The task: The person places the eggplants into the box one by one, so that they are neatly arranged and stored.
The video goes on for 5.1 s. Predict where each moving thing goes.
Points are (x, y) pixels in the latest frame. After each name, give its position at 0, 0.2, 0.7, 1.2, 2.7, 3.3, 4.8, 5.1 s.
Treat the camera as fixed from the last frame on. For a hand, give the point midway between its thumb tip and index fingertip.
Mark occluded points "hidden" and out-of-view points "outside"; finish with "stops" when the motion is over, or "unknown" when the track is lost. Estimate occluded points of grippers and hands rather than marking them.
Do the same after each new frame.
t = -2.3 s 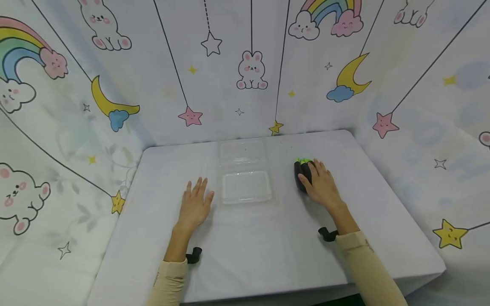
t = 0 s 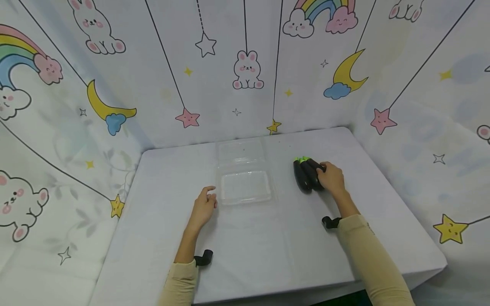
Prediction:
dark eggplant with green stem: (318, 167) (318, 167) (319, 163) (316, 157) (271, 159) (245, 170) (238, 176) (238, 177)
right hand: (322, 166) (323, 166) (324, 162) (321, 156) (275, 158) (249, 170) (242, 175) (242, 176)

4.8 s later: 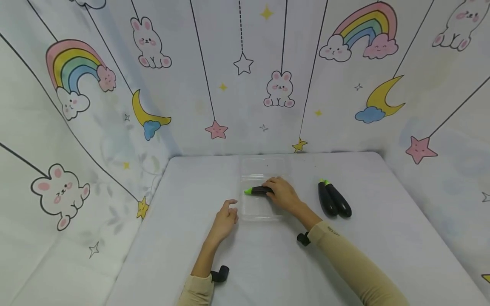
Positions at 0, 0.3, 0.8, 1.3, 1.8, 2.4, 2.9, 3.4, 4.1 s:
right hand: (266, 190) (266, 190) (265, 193) (264, 192) (275, 182) (310, 176) (330, 182) (337, 188) (338, 193)

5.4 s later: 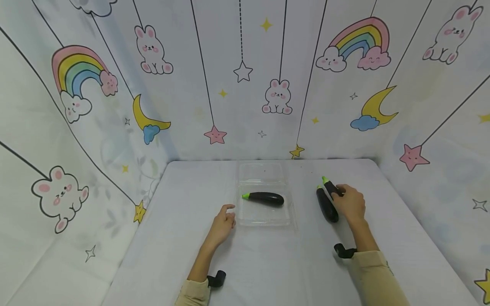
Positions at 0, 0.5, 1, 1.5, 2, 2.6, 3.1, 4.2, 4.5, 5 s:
dark eggplant with green stem: (335, 192) (326, 187) (315, 183) (303, 184) (287, 189) (272, 194) (265, 199) (263, 206) stops
right hand: (338, 190) (330, 186) (319, 183) (307, 185) (290, 190) (275, 195) (267, 200) (265, 208) (265, 208) (266, 203)

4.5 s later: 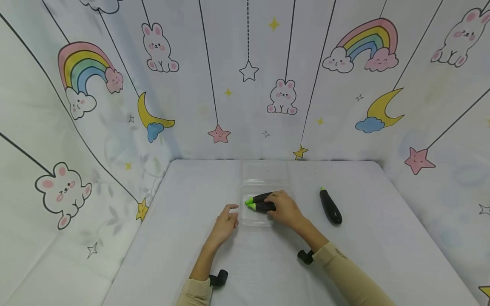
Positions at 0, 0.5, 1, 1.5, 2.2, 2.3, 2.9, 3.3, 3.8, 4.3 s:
right hand: (268, 208) (269, 204) (283, 196) (304, 191) (326, 196) (327, 196) (331, 201) stops

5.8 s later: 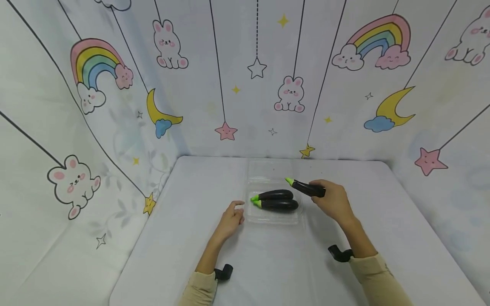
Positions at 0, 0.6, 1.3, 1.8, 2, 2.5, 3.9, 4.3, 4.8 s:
dark eggplant with green stem: (307, 189) (287, 196) (275, 206) (273, 209) (273, 210) (274, 211) (278, 215) stops
left hand: (245, 207) (245, 207) (244, 207) (244, 206) (245, 207) (242, 205) (248, 179) stops
right hand: (314, 191) (293, 200) (280, 208) (280, 211) (281, 211) (280, 210) (300, 181) stops

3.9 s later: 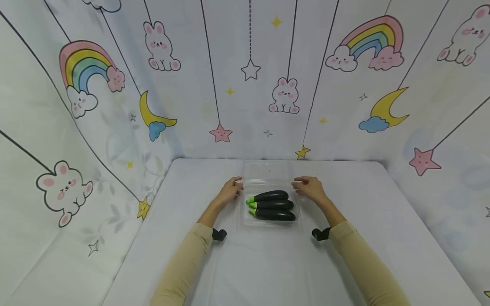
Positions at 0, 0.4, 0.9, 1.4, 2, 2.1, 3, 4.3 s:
left hand: (243, 181) (244, 180) (243, 180) (243, 183) (242, 186) (242, 186) (237, 208) (239, 220)
right hand: (296, 182) (295, 182) (296, 183) (297, 185) (301, 186) (300, 187) (304, 208) (302, 225)

